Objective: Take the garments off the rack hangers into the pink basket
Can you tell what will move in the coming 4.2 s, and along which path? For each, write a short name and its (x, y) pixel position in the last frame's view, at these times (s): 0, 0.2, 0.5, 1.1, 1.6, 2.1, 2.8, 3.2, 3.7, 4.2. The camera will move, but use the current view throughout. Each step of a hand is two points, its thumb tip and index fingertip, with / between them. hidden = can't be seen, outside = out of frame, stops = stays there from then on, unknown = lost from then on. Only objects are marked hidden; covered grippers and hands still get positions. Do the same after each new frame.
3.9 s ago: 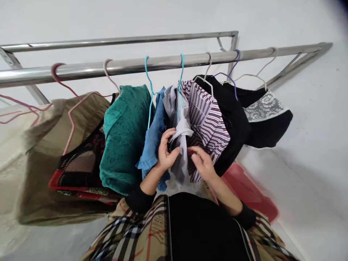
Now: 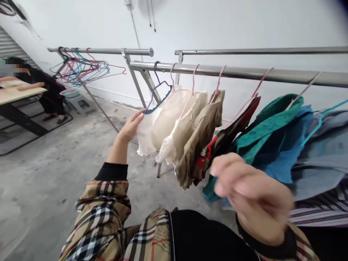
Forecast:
white top with blue trim: (147, 130) (148, 132) (149, 136) (141, 176) (155, 181) (174, 188) (177, 189) (178, 192) (179, 193) (184, 198)
cream sleeveless top: (167, 120) (167, 120) (167, 120) (167, 120) (167, 120) (171, 126) (166, 136) (172, 139) (176, 134) (172, 187)
left hand: (144, 114)/(147, 114) (147, 120)/(150, 123) (147, 127)/(137, 134) (157, 159)/(146, 163) (164, 135)/(163, 122) (173, 119)/(172, 118) (162, 144)/(155, 151) (169, 151)/(164, 154) (176, 135)/(176, 134) (183, 183)/(180, 178)
right hand: (234, 192)/(227, 193) (177, 156)/(164, 151) (157, 148)/(149, 140) (149, 172)/(151, 149) (156, 176)/(154, 174) (171, 179)/(168, 176) (174, 168)/(173, 168) (177, 172)/(173, 166) (179, 177)/(175, 170) (183, 185)/(179, 167)

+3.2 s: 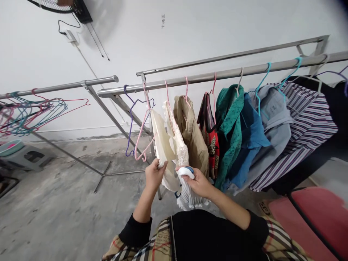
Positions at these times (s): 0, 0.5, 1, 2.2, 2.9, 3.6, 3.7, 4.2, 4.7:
white top with blue trim: (189, 193) (191, 193) (197, 195) (195, 195) (197, 194) (194, 195) (194, 195) (193, 194) (206, 197)
cream sleeveless top: (164, 149) (165, 144) (183, 191) (192, 182) (192, 184) (190, 183) (190, 183) (189, 184) (199, 189)
cream lace top: (178, 139) (178, 139) (178, 139) (174, 145) (172, 156) (174, 154) (174, 154) (183, 181) (185, 185)
left hand: (166, 162)/(161, 167) (166, 145)/(166, 144) (191, 182)/(185, 181) (181, 149)/(173, 154) (167, 160)/(171, 155) (163, 159)/(165, 158) (164, 161)/(167, 159) (192, 175)/(193, 177) (200, 165)/(206, 156)
right hand: (181, 175)/(175, 172) (184, 179)/(178, 175) (191, 184)/(181, 171) (197, 179)/(193, 176) (196, 176)/(192, 173) (194, 177)/(190, 175) (194, 177)/(191, 174) (194, 180)/(186, 176) (208, 182)/(199, 168)

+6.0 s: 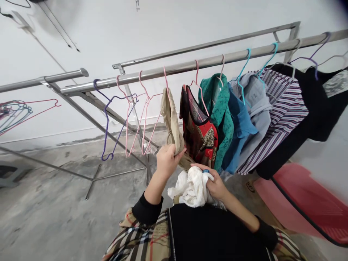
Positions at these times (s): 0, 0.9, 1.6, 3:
white top with blue trim: (200, 192) (197, 192) (195, 191) (215, 195)
cream sleeveless top: (192, 186) (190, 185) (189, 185) (209, 189)
cream lace top: (184, 186) (181, 185) (180, 186) (208, 184)
khaki shirt: (173, 127) (174, 130) (171, 139) (186, 175)
left hand: (184, 149)/(176, 155) (168, 161)/(171, 161) (161, 159)/(162, 155) (198, 182)/(200, 186)
right hand: (203, 178)/(192, 165) (200, 177)/(189, 165) (198, 177)/(187, 166) (211, 183)/(199, 171)

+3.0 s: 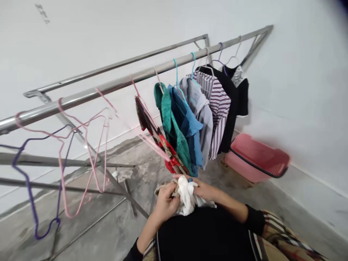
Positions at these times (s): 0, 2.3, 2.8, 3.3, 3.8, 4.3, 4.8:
cream lace top: (184, 193) (248, 155) stops
khaki shirt: (165, 191) (241, 146) stops
red and black patterned top: (160, 141) (160, 141) (160, 141) (160, 141) (162, 147) (164, 150) (184, 167)
left hand: (176, 194)/(179, 198) (232, 154)/(232, 150) (209, 142)/(210, 130) (175, 136)/(155, 126) (159, 141)/(157, 143) (175, 151)/(176, 160) (183, 151)/(178, 157)
right hand: (186, 190)/(175, 182) (255, 132)/(246, 132) (226, 119)/(214, 117) (166, 129)/(154, 116) (154, 128)/(151, 129) (154, 129)/(150, 129) (180, 162)/(166, 142)

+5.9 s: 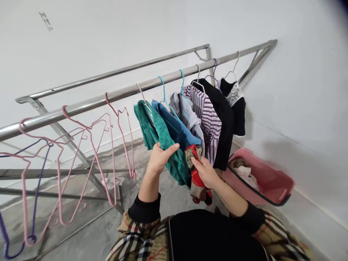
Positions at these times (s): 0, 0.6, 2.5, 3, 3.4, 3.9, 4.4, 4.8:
red and black patterned top: (197, 174) (191, 176) hidden hidden (266, 173) stops
green patterned shirt: (160, 139) (157, 142) hidden hidden (252, 167) stops
blue ruffled top: (178, 129) (178, 129) (178, 129) (178, 129) (186, 144) (179, 144) (179, 149) (208, 180)
left hand: (179, 145)/(173, 149) (165, 162)/(166, 162) (225, 160)/(221, 155) (207, 158)/(202, 155) (193, 134)/(179, 128) (191, 138)/(187, 148) (187, 157)/(186, 159) (213, 161)/(208, 166)
right hand: (190, 157)/(184, 153) (185, 159)/(179, 160) unknown

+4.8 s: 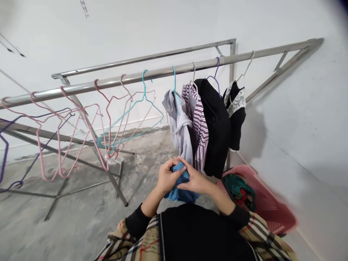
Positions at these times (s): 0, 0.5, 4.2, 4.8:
blue ruffled top: (181, 185) (208, 190) (256, 194) (256, 194)
light grey shirt: (179, 123) (182, 135) (247, 170) (271, 188)
purple and white striped shirt: (197, 123) (197, 123) (200, 130) (199, 150)
left hand: (185, 167)/(180, 171) (193, 128)/(180, 112) (205, 131)/(201, 131) (201, 149)/(205, 149)
right hand: (176, 189)/(176, 159) (212, 181)/(208, 180) (250, 169)/(251, 163) (199, 141)/(195, 139)

